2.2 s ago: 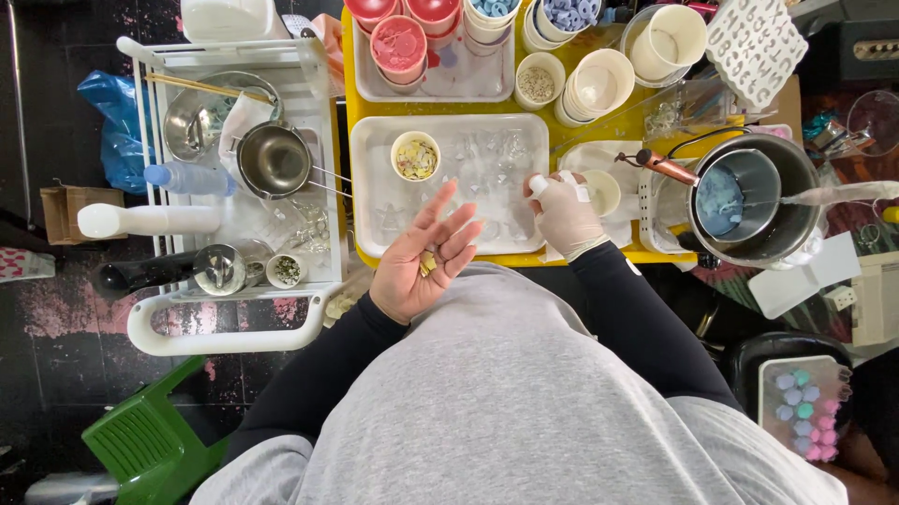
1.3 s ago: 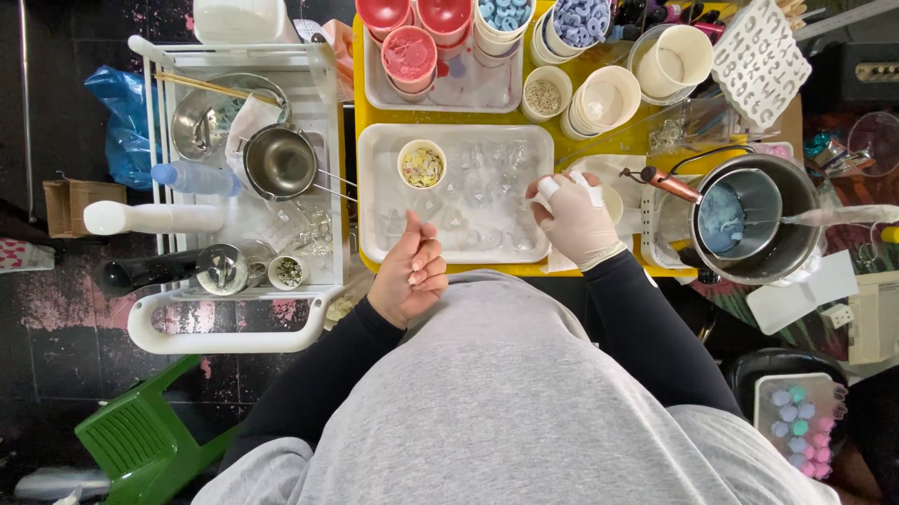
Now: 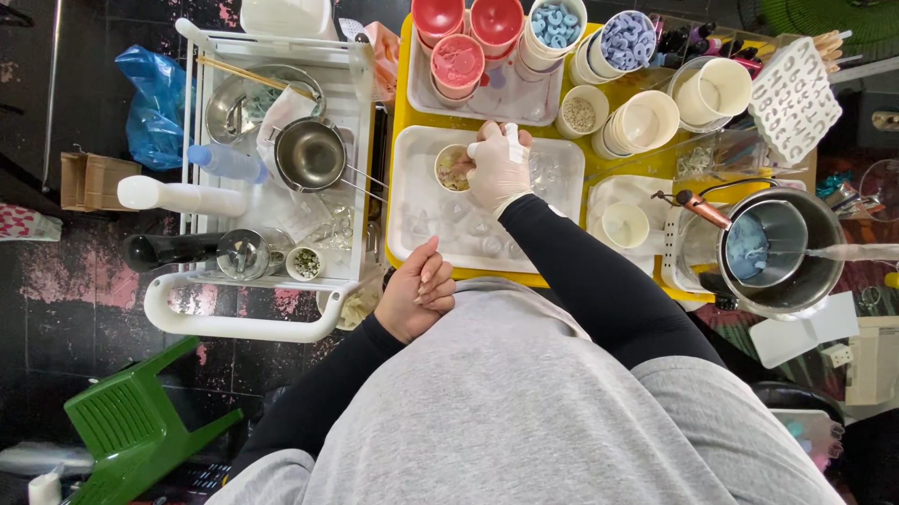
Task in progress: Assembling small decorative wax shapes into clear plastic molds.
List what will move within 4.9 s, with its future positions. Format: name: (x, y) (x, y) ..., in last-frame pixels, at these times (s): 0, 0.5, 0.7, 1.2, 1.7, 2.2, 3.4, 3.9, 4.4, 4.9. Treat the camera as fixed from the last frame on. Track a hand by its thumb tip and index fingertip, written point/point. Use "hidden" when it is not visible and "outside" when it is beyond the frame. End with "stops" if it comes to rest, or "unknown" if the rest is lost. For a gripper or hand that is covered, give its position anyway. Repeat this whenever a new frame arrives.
left hand: (432, 240)/(418, 279) (450, 230)/(462, 239) (480, 223)/(489, 232) (529, 248)/(535, 261) (540, 257)/(544, 271) (542, 263)/(540, 270) (492, 232)/(494, 254) (478, 238)/(496, 217) (495, 267)/(507, 227) (498, 259)/(495, 234)
right hand: (458, 174)/(470, 164) (487, 185)/(495, 185) (504, 223)/(510, 224) (548, 268)/(563, 257) (551, 278)/(570, 261) (559, 266)/(567, 258) (601, 240)/(611, 238) (607, 241)/(618, 239) (592, 249)/(599, 249) (575, 259)/(579, 259)

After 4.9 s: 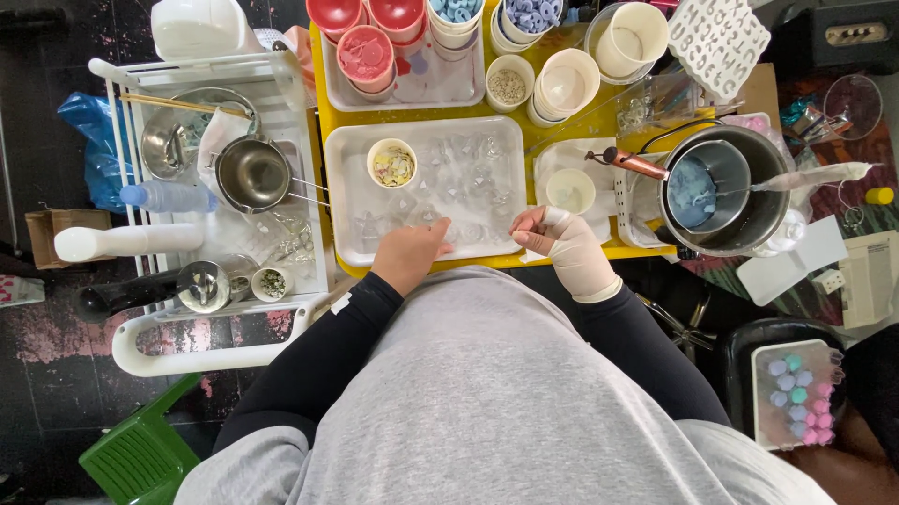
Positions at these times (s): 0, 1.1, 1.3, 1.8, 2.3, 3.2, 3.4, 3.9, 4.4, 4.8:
left hand: (451, 247)/(445, 223) (493, 277)/(487, 227) (495, 283)/(488, 229) (493, 278)/(492, 228) (497, 282)/(494, 232) (501, 286)/(493, 231) (499, 283)/(492, 229) (498, 283)/(498, 234) stops
right hand: (518, 236)/(522, 235) (502, 271)/(506, 263) (505, 265)/(518, 255) (498, 263)/(495, 253) (497, 263)/(493, 259) (506, 264)/(508, 254) (510, 283)/(509, 265) (507, 275)/(507, 258) (498, 268)/(503, 266) (497, 269)/(501, 264)

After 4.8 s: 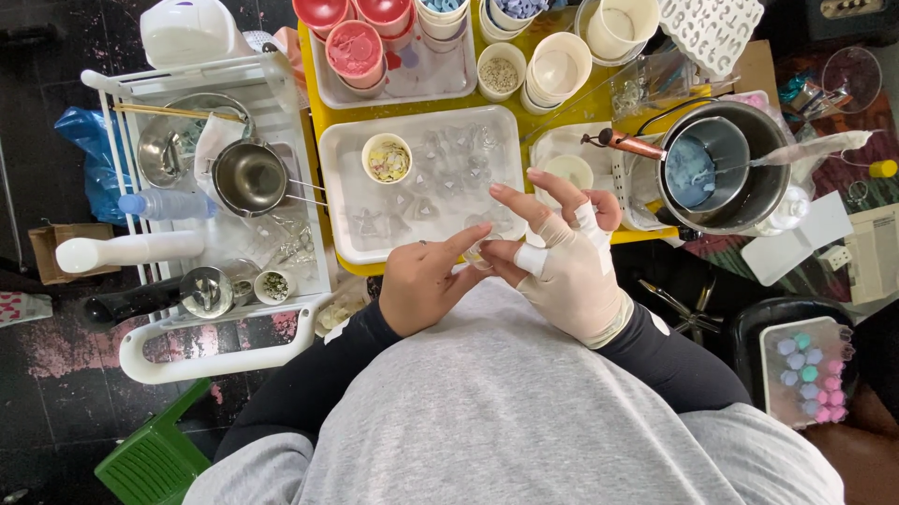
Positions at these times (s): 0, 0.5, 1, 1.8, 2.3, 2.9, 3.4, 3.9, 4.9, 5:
small bunch of yellow decorative pieces: hidden hidden hidden hidden (430, 264) (386, 267) (392, 261) (407, 258) hidden hidden
small clear plastic mold: (478, 257) (473, 256) (448, 236) (446, 229) hidden hidden hidden hidden hidden hidden
small clear plastic mold: hidden hidden (475, 224) (475, 224) hidden hidden hidden hidden (430, 237) (414, 250)
left hand: (487, 271)/(485, 224) (485, 271)/(483, 225) (459, 255)/(452, 215) (460, 255)/(444, 203) (424, 214)/(460, 224) (395, 236)/(409, 202) (393, 232)/(409, 203) (413, 235)/(434, 200) (399, 233)/(427, 238) (397, 232)/(439, 250)
right hand: (489, 262)/(491, 257) (486, 260)/(487, 251) (531, 241)/(542, 232) (498, 244)/(505, 234) (441, 275)/(432, 260) (467, 254)/(459, 226) (470, 246)/(455, 221) (477, 239)/(462, 219) (446, 238)/(454, 229) (423, 260)/(429, 248)

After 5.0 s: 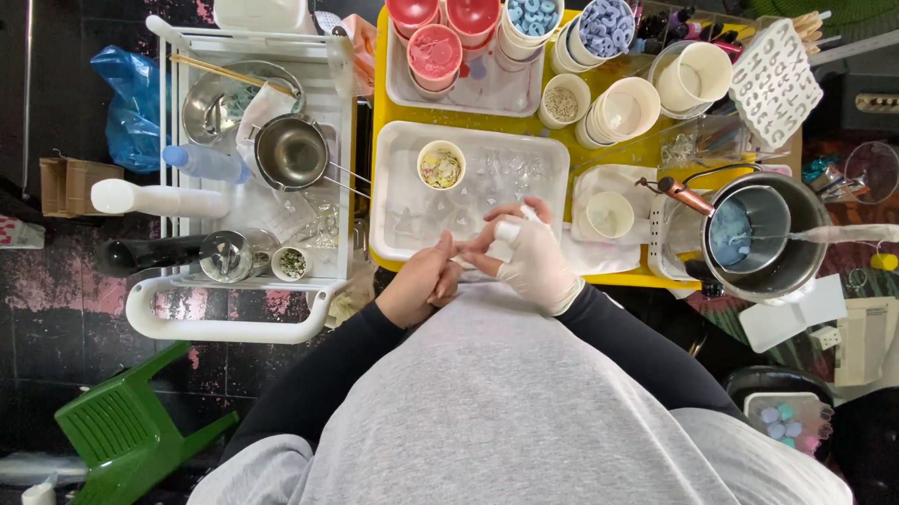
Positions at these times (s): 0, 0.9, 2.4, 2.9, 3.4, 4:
small clear plastic mold: (461, 252) (405, 271) hidden hidden hidden (504, 248)
thin pale yellow decorative piece: hidden hidden (533, 271) (548, 276) (552, 271) (557, 266)
left hand: (442, 231)/(478, 256) (404, 238)/(420, 279) (526, 268)/(529, 283) (537, 267)/(540, 284) (532, 260)/(537, 270) (499, 213)/(522, 227)
right hand: (467, 263)/(475, 253) (453, 170)/(450, 158) (531, 285)/(541, 276) (550, 293)/(564, 277) (558, 292)/(580, 277) (560, 273)/(572, 265)

